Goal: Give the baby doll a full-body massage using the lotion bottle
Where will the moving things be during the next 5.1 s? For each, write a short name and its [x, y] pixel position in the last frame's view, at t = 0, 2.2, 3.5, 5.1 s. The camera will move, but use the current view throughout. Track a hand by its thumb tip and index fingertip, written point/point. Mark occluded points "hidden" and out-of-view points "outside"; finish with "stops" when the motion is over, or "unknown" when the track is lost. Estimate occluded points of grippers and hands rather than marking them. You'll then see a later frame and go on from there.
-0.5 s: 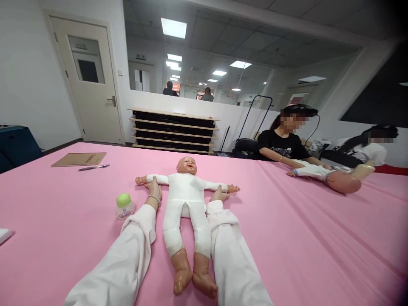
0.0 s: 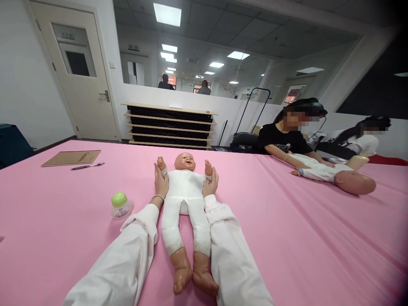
left hand: [167, 173]/[155, 163] [169, 178]/[172, 165] [158, 173]/[143, 168] [156, 172]/[142, 169]
right hand: [208, 180]/[213, 167] [199, 183]/[191, 173] [216, 178]/[222, 171] unknown

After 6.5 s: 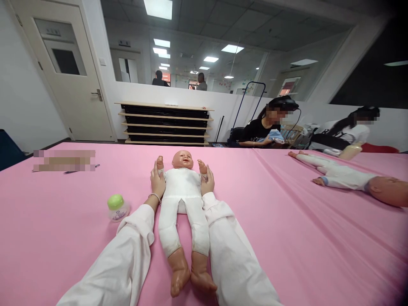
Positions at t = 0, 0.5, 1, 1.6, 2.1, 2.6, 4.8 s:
left hand: [161, 172]/[155, 161] [150, 173]/[140, 169] [162, 170]/[152, 160] [170, 176]/[176, 167] [157, 172]/[144, 164] [159, 172]/[149, 162] [134, 172]/[131, 173]
right hand: [202, 176]/[208, 165] [218, 172]/[223, 167] [203, 170]/[205, 160] [190, 176]/[180, 170] [205, 169]/[209, 164] [208, 171]/[213, 164] [260, 192]/[260, 192]

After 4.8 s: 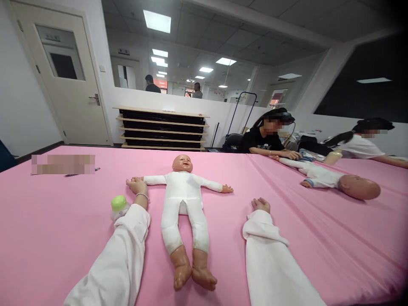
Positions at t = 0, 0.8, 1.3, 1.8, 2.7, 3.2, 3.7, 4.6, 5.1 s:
left hand: [135, 175]/[132, 176] [138, 175]/[134, 174] [140, 175]/[136, 174] [141, 172]/[135, 168] [180, 170]/[182, 166] [141, 168]/[138, 169] [142, 167]/[139, 168] [184, 174]/[187, 172] [143, 165]/[139, 164]
right hand: [255, 194]/[255, 194] [223, 218]/[222, 211] unknown

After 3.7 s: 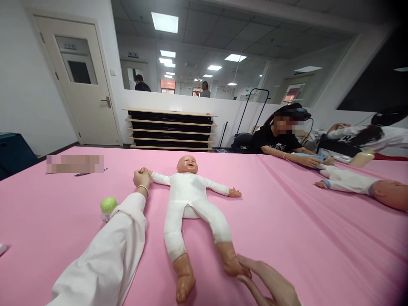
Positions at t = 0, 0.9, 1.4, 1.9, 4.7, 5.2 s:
left hand: [146, 168]/[144, 168] [189, 176]/[191, 174] [147, 166]/[144, 165] [148, 164]/[145, 164] unknown

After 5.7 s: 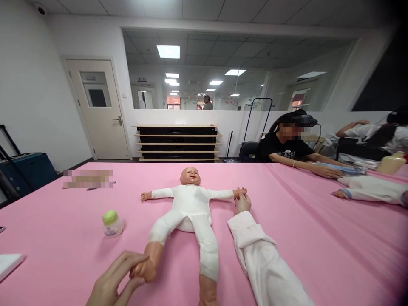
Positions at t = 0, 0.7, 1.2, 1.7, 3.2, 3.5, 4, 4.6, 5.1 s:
right hand: [240, 190]/[241, 187] [189, 187]/[183, 184] [224, 181]/[224, 177] [238, 189]/[237, 187] [228, 182]/[228, 179] [234, 187]/[233, 185] [194, 181]/[194, 174] [194, 184]/[193, 178] [239, 190]/[236, 189]

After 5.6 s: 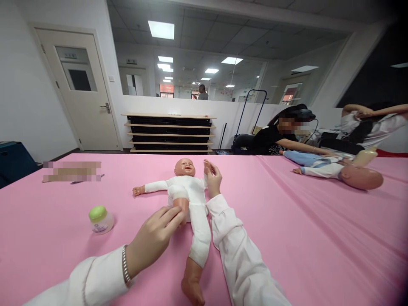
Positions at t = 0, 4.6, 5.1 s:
right hand: [207, 167]/[208, 162] [232, 187]/[227, 185] [232, 187]/[227, 184]

